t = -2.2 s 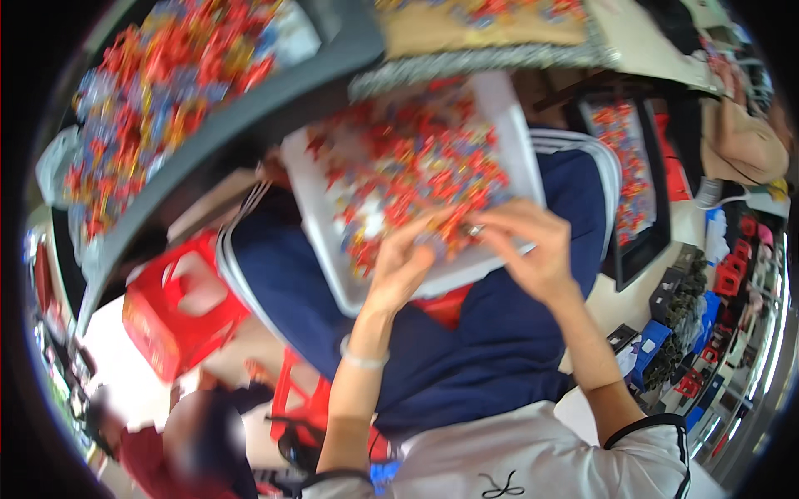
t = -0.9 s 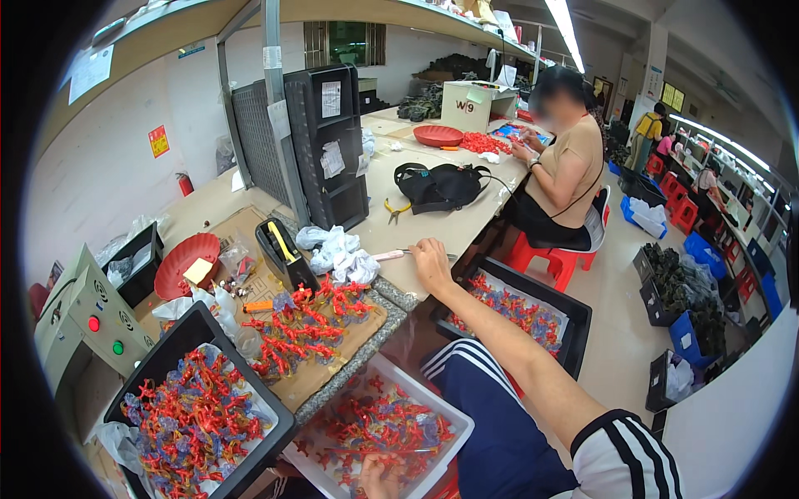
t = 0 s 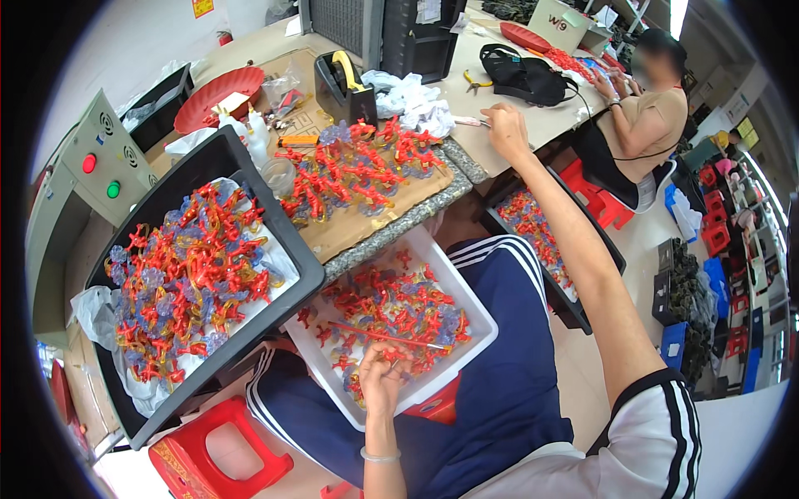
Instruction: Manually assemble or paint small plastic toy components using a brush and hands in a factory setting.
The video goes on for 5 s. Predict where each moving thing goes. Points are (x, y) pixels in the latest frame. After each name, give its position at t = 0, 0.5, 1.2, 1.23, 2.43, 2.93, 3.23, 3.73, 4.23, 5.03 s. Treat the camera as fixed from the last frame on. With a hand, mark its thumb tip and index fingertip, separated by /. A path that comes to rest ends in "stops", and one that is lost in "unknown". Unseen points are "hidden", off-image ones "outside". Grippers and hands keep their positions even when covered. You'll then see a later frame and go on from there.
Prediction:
red-handled paintbrush: (388, 337) (385, 333) (451, 305) (471, 293) (636, 68) (617, 76) (533, 246) (499, 305) (498, 311) (492, 313)
red toy figure on blue base: (392, 354) (380, 343) (352, 344) (354, 344) (370, 346) (370, 348) (395, 350) (400, 344) stops
left hand: (388, 363)/(392, 350) (390, 348)/(385, 335) (344, 360)/(341, 327) (344, 360)/(341, 328) (357, 358)/(356, 328) (361, 361)/(360, 331) (392, 363)/(387, 331) (420, 356)/(389, 329) (418, 356)/(391, 334) (431, 361)/(395, 339)
right hand: (497, 122)/(488, 112) (446, 248)/(442, 239) (495, 322)/(495, 315) (511, 313)/(511, 305) (632, 79)/(626, 79) (613, 83)/(602, 83) (504, 279)/(497, 280) (445, 326)/(443, 320) (435, 328)/(432, 323) (434, 335)/(431, 334)

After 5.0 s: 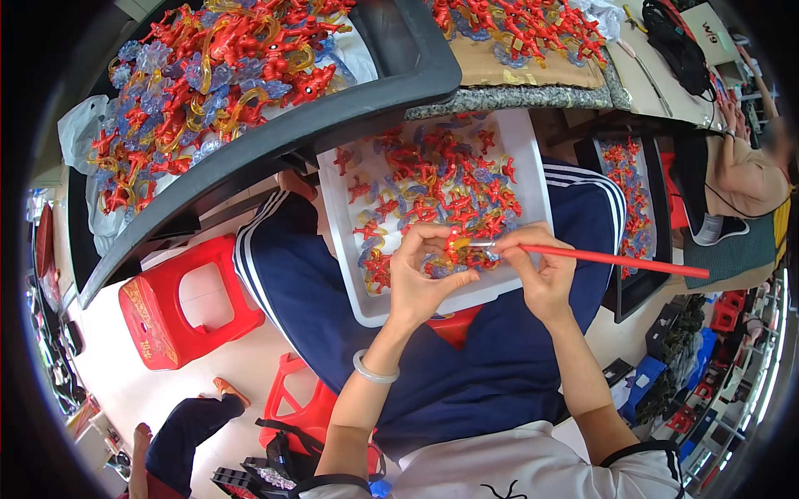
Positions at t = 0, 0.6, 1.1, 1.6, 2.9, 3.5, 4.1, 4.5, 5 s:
red-handled paintbrush: (583, 256) (572, 268) (586, 255) (599, 266) (592, 288) (584, 301) (600, 300) (615, 287) (626, 285)
red toy figure on blue base: (453, 247) (447, 257) (451, 234) (456, 237) (458, 243) (486, 279) (476, 289) (479, 292) (484, 291)
left hand: (482, 275)/(451, 230) (473, 271)/(445, 236) (464, 264)/(446, 216) (472, 273)/(443, 219) (478, 265)/(449, 228) (493, 284)/(495, 258) (482, 292)/(486, 264) (472, 299)/(488, 271) (490, 297)/(496, 266)
right hand: (505, 247)/(503, 244) (497, 262)/(496, 257) (515, 245)/(512, 239) (522, 252)/(518, 249) (562, 252)/(555, 242) (565, 259)/(566, 251) (538, 304)/(531, 290) (557, 298)/(543, 297) (578, 262)/(570, 260)

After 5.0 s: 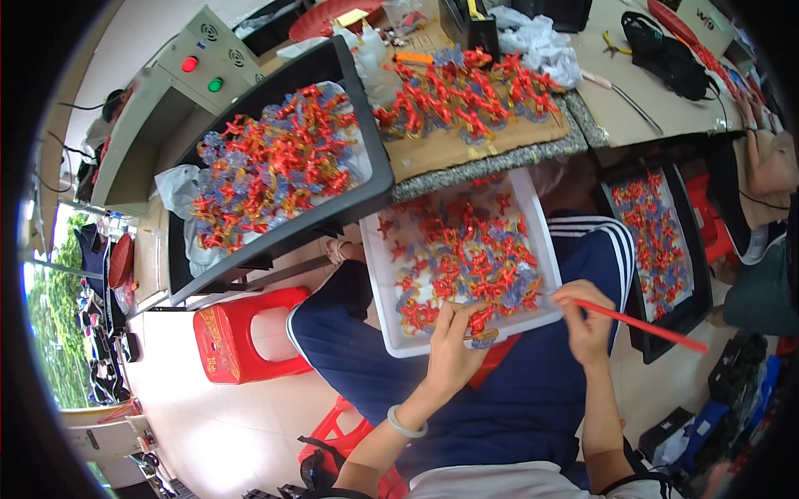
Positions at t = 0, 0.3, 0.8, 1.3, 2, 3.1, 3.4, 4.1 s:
red-handled paintbrush: (617, 316) (609, 326) (596, 326) (598, 319) (514, 272) (532, 289) (536, 360) (597, 345)
red toy figure on blue base: (479, 326) (465, 317) (353, 321) hidden hidden hidden hidden hidden
red toy figure on blue base: hidden hidden hidden hidden hidden (492, 261) (476, 313) (478, 321)
left hand: (488, 332)/(485, 304) (490, 320)/(474, 299) (379, 292)/(328, 279) unknown
right hand: (565, 297)/(557, 296) (597, 286)/(595, 278) (585, 286)/(581, 279) (590, 278)/(588, 269) (506, 242)/(504, 236) (501, 254)/(517, 253) (489, 315)/(512, 313) (508, 339)/(511, 324)

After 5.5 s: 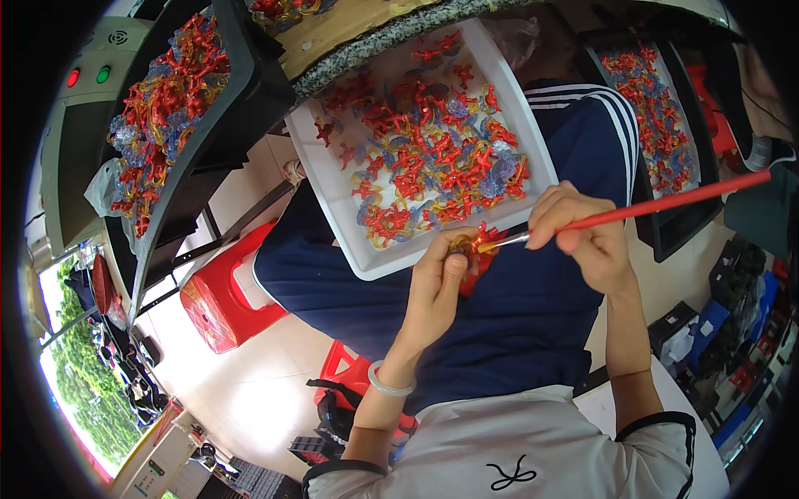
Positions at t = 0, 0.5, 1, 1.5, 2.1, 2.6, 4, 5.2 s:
red-handled paintbrush: (624, 213) (610, 301) (617, 254) (617, 236) (606, 261) (605, 252) (606, 301) (641, 196)
red toy figure on blue base: (473, 246) (463, 236) (461, 241) (466, 242) (454, 231) (460, 231) (459, 244) hidden
left hand: (463, 251)/(478, 239) (477, 257)/(453, 230) (471, 259)/(427, 235) (471, 259)/(434, 240) (426, 241)/(455, 220) (427, 240)/(456, 217) (471, 263)/(438, 225) (355, 154)/(348, 133)
right hand: (552, 243)/(542, 244) (517, 276)/(517, 254) (520, 255)/(515, 252) (544, 233)/(525, 232) (514, 258)/(506, 245) (521, 259)/(514, 250) (489, 289)/(492, 270) (630, 177)/(616, 171)

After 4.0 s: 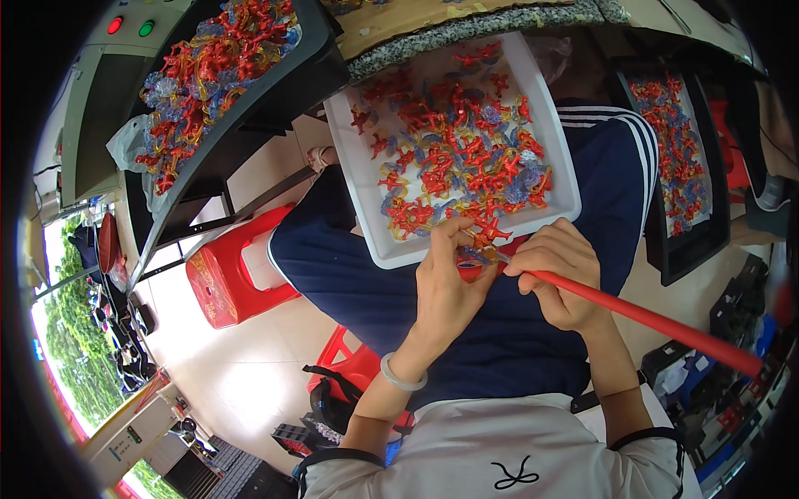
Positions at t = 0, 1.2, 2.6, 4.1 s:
red-handled paintbrush: (618, 306) (655, 217) (611, 296) (615, 281)
left hand: (491, 262)/(465, 220) (387, 144)/(383, 123) (483, 278)/(484, 236) (505, 288)/(477, 234)
right hand: (510, 283)/(514, 267) (646, 197)/(635, 190) (521, 287)/(522, 274) (534, 274)/(538, 267)

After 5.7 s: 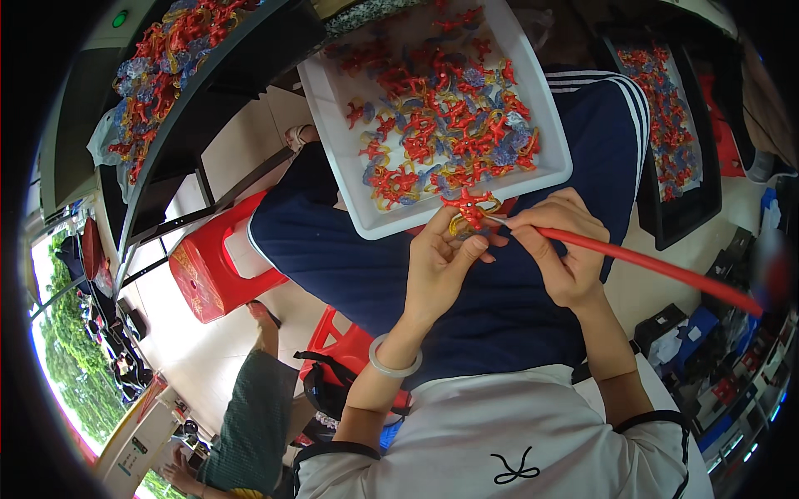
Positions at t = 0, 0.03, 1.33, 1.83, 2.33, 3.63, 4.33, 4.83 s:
red-handled paintbrush: (621, 253) (624, 237) (633, 233) (625, 260) (649, 164) (562, 217) (531, 245) (592, 269)
red toy figure on blue base: (469, 212) (469, 212) (484, 244) (480, 241) hidden hidden hidden hidden
red toy figure on blue base: hidden hidden hidden hidden hidden (477, 173) (475, 209) (452, 203)
left hand: (487, 236)/(485, 206) (488, 238)/(484, 208) (498, 257)/(472, 222) (491, 258)/(469, 220) (111, 165)/(51, 223) (464, 186)/(464, 175) (475, 240)/(445, 186) (479, 237)/(432, 181)
right hand: (523, 231)/(522, 223) (522, 232)/(521, 224) (518, 253)/(523, 246) (515, 253)/(519, 249) (626, 157)/(610, 162) (508, 188)/(502, 180) (481, 240)/(508, 242) (515, 230)/(512, 210)

